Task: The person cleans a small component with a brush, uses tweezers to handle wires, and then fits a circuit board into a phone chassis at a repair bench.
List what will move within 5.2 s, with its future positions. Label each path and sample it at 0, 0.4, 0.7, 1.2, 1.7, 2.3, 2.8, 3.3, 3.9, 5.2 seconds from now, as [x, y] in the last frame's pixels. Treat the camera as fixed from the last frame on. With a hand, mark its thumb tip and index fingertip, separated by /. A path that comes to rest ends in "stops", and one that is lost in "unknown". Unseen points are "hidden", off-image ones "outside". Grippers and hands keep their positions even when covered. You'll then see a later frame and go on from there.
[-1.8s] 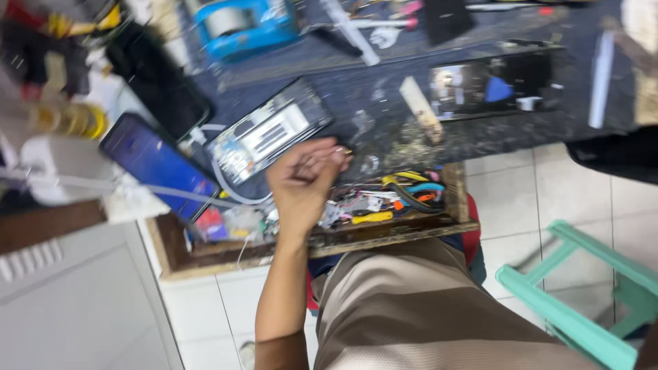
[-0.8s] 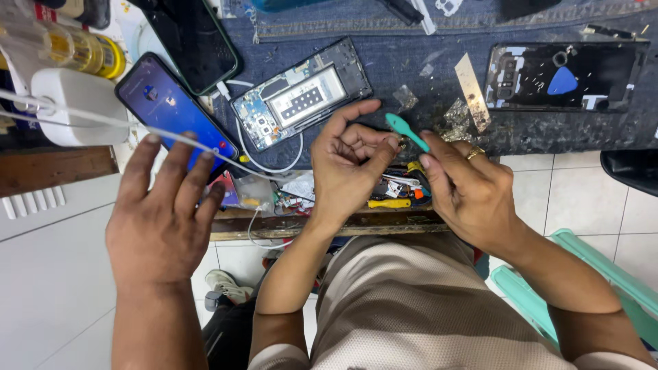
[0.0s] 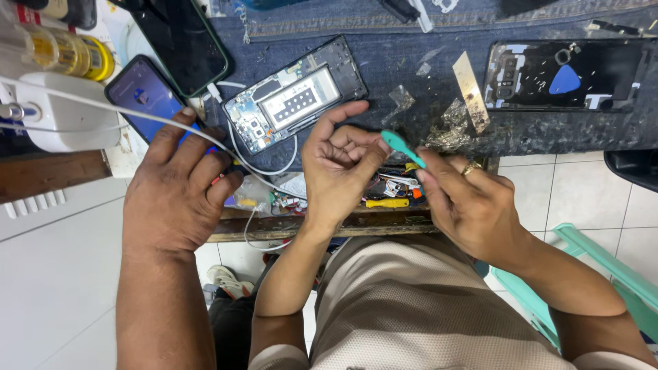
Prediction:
small gold and black phone component: [389, 145] [387, 146] [386, 144] [393, 149] [393, 154] [392, 145] [375, 137] [374, 138] [382, 141] [386, 149]
teal toothbrush: [415, 157] [414, 158] [416, 158] [422, 135] [420, 137] [422, 157] [409, 209] [411, 202] stops
flat metal blade: [471, 92] [471, 92] [471, 92] [471, 92] [471, 92] [471, 92] [471, 92] [454, 74] [448, 152] [441, 155]
left hand: [382, 147]/[363, 106] [382, 149]/[361, 108] [381, 149]/[359, 108] [387, 155]/[379, 125] [386, 159]/[385, 147] [381, 151]/[368, 123] [365, 144]/[352, 122] [367, 147]/[364, 132] [374, 149]/[370, 140] [381, 154]/[377, 146]
right hand: [428, 174]/[428, 147] [428, 176]/[426, 150] [426, 176]/[427, 151] [401, 154]/[408, 149] [401, 156]/[406, 151] [416, 169]/[406, 164] [417, 212]/[415, 199] [452, 88]/[458, 68] [414, 163]/[418, 126] [403, 145]/[406, 136]

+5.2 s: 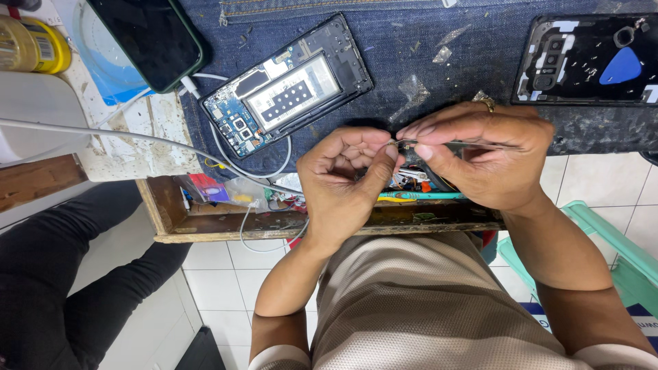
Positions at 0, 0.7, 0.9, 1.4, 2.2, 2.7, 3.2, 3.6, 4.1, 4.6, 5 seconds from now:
small gold and black phone component: [397, 143] [397, 142] [396, 142] [392, 146] [324, 134] [401, 150] stops
flat metal blade: [461, 144] [460, 145] [424, 157] [479, 164] [474, 157] [469, 148] [466, 144] [464, 147] [461, 153] stops
left hand: [390, 149]/[386, 139] [390, 150]/[390, 139] [390, 150]/[387, 139] [386, 154]/[384, 143] [318, 143]/[310, 132] [394, 155]/[395, 141] stops
right hand: [418, 143]/[423, 133] [421, 144]/[429, 135] [425, 159]/[441, 152] [458, 161]/[484, 153] [443, 150]/[461, 140] [437, 145]/[449, 137] [431, 140]/[446, 132] [428, 143]/[443, 134] [424, 147]/[440, 139] stops

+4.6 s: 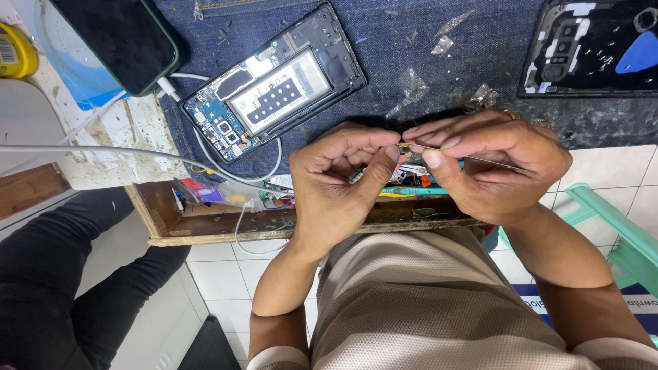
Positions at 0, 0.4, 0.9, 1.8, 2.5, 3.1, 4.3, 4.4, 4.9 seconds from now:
small gold and black phone component: [402, 145] [401, 146] [402, 146] [403, 148] [403, 147] [403, 147] [403, 148] [398, 142] [388, 136]
flat metal blade: [468, 156] [467, 160] [468, 160] [466, 161] [465, 159] [468, 159] [469, 161] [475, 157] [450, 169]
left hand: [392, 151]/[394, 137] [391, 151]/[393, 138] [392, 151]/[395, 140] [392, 152]/[394, 140] [391, 153]/[394, 137] [394, 154]/[395, 139] [392, 154]/[393, 140] [387, 151]/[385, 138] [377, 146]/[370, 137]
right hand: [427, 151]/[445, 139] [424, 154]/[443, 143] [424, 154]/[444, 142] [424, 153]/[443, 142] [423, 153]/[442, 141] [424, 152]/[443, 139] [431, 151]/[450, 141] [439, 147]/[458, 137] [412, 156]/[441, 146]

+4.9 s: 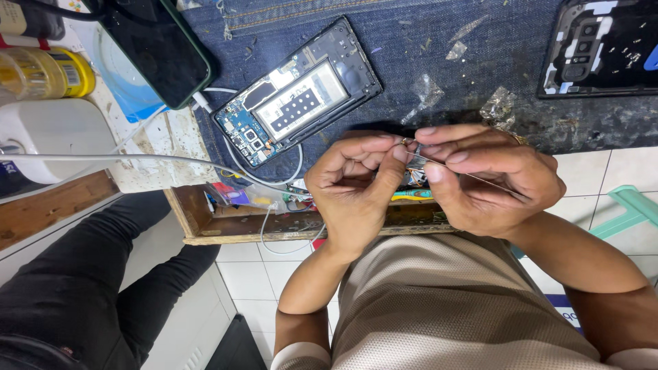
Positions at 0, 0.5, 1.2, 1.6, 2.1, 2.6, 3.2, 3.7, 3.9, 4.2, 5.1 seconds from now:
left hand: [397, 153]/[389, 144] [398, 155]/[390, 140] [396, 155]/[382, 138] [397, 156]/[380, 138] [397, 155]/[381, 133] [401, 157]/[390, 134] [397, 158]/[381, 145] [397, 159]/[377, 148] [397, 158]/[376, 147] stops

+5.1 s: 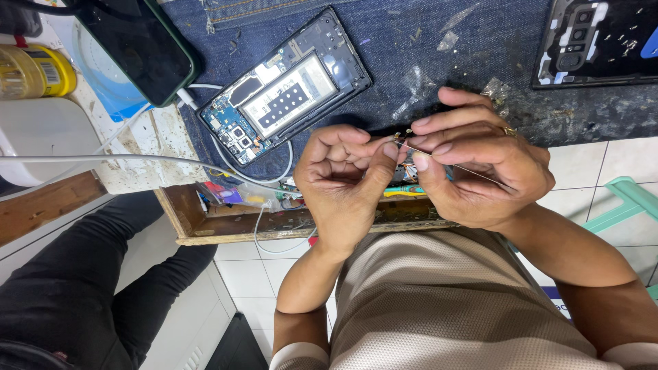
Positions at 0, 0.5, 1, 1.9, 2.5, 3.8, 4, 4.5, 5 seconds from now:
small gold and black phone component: [400, 136] [400, 136] [400, 136] [400, 136] [400, 136] [397, 140] [392, 160] [381, 166] [392, 178]
teal toothbrush: [412, 189] [412, 189] [412, 189] [412, 189] [412, 189] [412, 189] [412, 189] [411, 193] [433, 203]
flat metal blade: [458, 165] [457, 166] [457, 165] [459, 165] [457, 165] [489, 165] [455, 134] [494, 114] [494, 114]
left hand: [386, 149]/[364, 136] [386, 149]/[365, 135] [387, 149]/[364, 135] [388, 148]/[363, 136] [387, 149]/[364, 134] [384, 150]/[366, 139] [378, 166]/[373, 158] [365, 172]/[341, 161] [389, 182]/[354, 164]
right hand: [416, 148]/[443, 147] [417, 146]/[443, 144] [418, 147]/[444, 143] [419, 147]/[446, 145] [416, 147]/[442, 145] [437, 148]/[460, 143] [459, 141]/[464, 135] [459, 210]/[428, 184] [487, 208]/[467, 180]

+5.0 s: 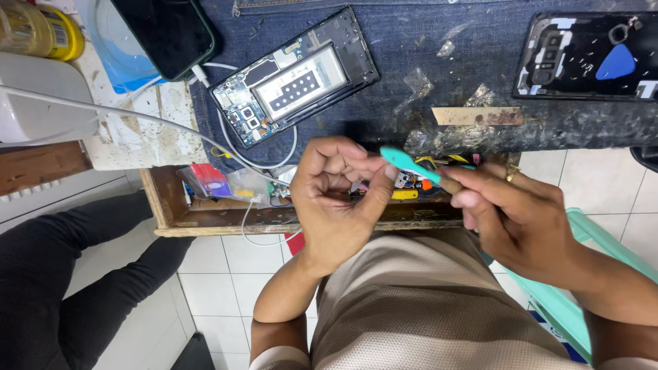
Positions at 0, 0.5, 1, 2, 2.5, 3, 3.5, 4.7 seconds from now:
small gold and black phone component: [391, 164] [390, 161] [397, 165] [418, 184] [421, 180] [403, 171] [387, 163] [414, 185]
teal toothbrush: [432, 177] [437, 179] [439, 163] [464, 134] [482, 131] [454, 136] [436, 176] [457, 177]
left hand: [387, 169]/[358, 149] [385, 166]/[344, 138] [389, 171]/[345, 135] [408, 187]/[373, 142] [414, 189]/[374, 143] [399, 179]/[366, 142] [385, 171]/[348, 131] [408, 191]/[377, 139]
right hand: [469, 200]/[453, 174] [469, 190]/[458, 164] [471, 180]/[462, 155] [432, 185]/[431, 184] [435, 181]/[432, 181] [437, 183]/[428, 176] [444, 199]/[444, 177] [416, 195]/[424, 175]

